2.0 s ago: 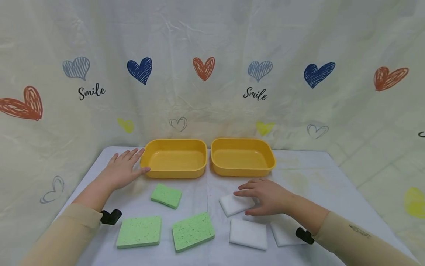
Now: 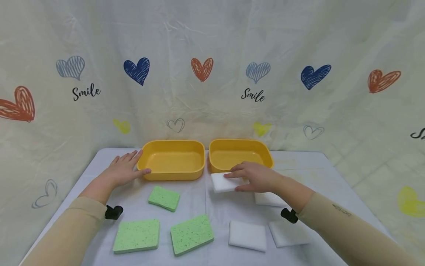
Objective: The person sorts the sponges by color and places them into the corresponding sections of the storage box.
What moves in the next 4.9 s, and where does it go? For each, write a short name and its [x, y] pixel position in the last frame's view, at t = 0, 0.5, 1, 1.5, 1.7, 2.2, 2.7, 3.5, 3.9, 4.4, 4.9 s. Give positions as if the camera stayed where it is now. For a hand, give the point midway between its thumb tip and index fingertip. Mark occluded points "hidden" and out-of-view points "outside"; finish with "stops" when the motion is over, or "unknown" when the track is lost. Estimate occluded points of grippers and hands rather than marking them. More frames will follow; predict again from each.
white sponge: [227, 182] [209, 170] [195, 161] [183, 158] [177, 158] [168, 160] stops
right hand: [236, 185] [218, 172] [204, 164] [191, 161] [185, 161] [175, 163] [171, 160] [180, 158] [193, 159] [221, 167] [258, 182]

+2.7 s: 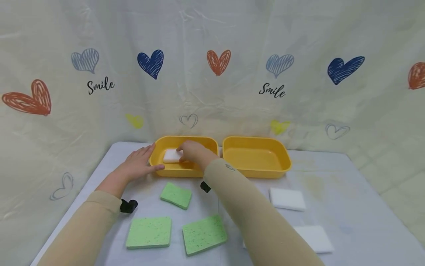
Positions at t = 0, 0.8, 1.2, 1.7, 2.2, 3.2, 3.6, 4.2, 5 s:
white sponge: [288, 199] [288, 199] [288, 199] [288, 199] [288, 199] [299, 203] [299, 202] [292, 190] [257, 170]
right hand: [183, 157] [193, 155] [207, 157] [236, 166] [276, 185] [299, 204] [301, 203] [296, 192] [264, 173]

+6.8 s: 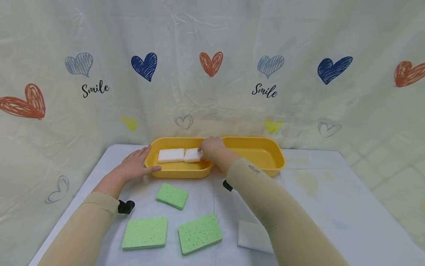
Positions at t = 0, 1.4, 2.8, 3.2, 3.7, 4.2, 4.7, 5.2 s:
white sponge: [254, 236] [254, 236] [257, 236] [256, 234] [252, 220] [237, 187] [212, 166] [190, 160]
right hand: [205, 157] [228, 160] [262, 240] [263, 237] [262, 223] [246, 193] [220, 169] [197, 162]

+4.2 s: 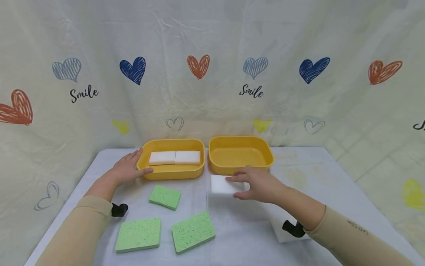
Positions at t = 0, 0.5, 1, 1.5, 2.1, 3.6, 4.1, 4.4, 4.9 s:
white sponge: [228, 185] [203, 166] [181, 161] [172, 164] [164, 164] [164, 157] [167, 153] [165, 154] [160, 156]
right hand: [236, 190] [211, 167] [188, 162] [179, 167] [172, 166] [175, 157] [176, 155] [172, 157] [166, 158]

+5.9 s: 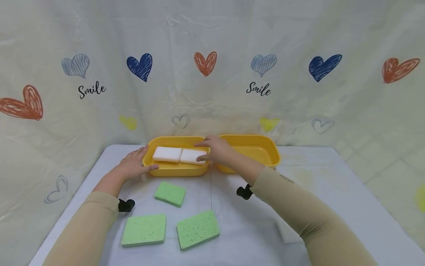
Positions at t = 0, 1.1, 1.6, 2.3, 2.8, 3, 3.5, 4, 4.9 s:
white sponge: [289, 232] [289, 232] [299, 232] [291, 217] [265, 189] [252, 181] [219, 160] [197, 154] [193, 156]
right hand: [201, 154] [288, 207] [304, 231] [295, 218] [271, 193] [258, 185] [225, 163] [202, 155] [198, 157]

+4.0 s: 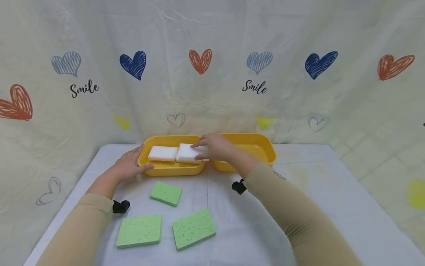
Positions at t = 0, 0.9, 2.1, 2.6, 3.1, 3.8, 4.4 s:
right hand: [198, 155] [194, 156] [242, 149] [271, 153] stops

